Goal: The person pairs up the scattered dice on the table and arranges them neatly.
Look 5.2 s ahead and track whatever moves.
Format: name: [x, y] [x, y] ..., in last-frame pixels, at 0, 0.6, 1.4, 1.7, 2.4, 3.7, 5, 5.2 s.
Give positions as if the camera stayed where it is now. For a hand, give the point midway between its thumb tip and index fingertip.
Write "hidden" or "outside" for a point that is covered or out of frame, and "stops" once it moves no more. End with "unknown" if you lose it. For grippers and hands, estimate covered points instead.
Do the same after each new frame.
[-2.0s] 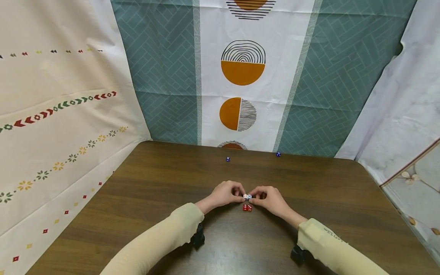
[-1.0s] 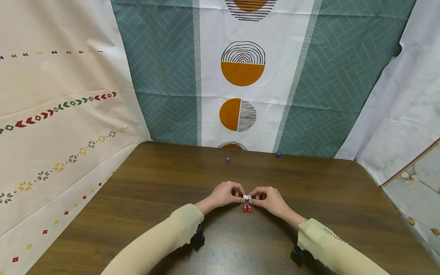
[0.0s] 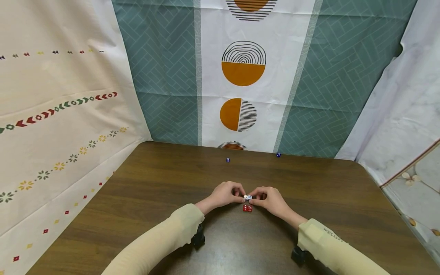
blue die: [278, 155] [278, 155] [278, 155] [278, 155] hidden [277, 156] [264, 167] [263, 170]
right hand: [247, 200] [247, 200] [251, 199] [255, 187] [268, 164] [275, 158] [263, 169] [262, 171]

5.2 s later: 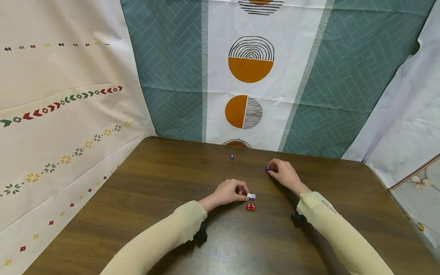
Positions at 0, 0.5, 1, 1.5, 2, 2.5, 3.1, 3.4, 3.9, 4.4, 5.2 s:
blue die: [267, 169] [267, 172] [265, 175] [261, 179] [258, 182] [255, 184] stops
right hand: [267, 170] [267, 173] [264, 175] [260, 180] [258, 183] [255, 186] stops

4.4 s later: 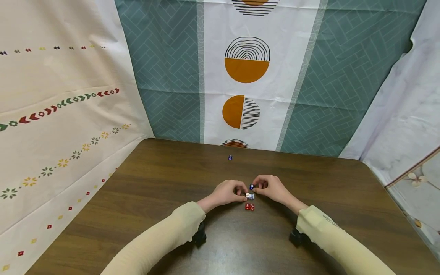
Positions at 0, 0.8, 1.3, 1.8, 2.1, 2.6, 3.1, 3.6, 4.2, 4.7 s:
blue die: [230, 157] [230, 157] [230, 157] [230, 157] [230, 157] [230, 157] [231, 159] [235, 166] [237, 172] [238, 175]
left hand: [245, 197] [245, 197] [245, 197] [242, 197] [238, 188] [228, 160] [231, 163] [233, 168] [236, 173] [238, 176]

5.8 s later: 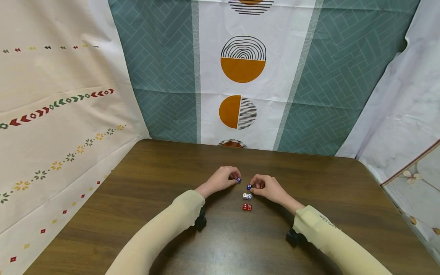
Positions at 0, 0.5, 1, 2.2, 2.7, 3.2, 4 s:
blue die: [239, 180] [241, 184] [244, 186] stops
left hand: [237, 180] [240, 184] [241, 186] [242, 187] unknown

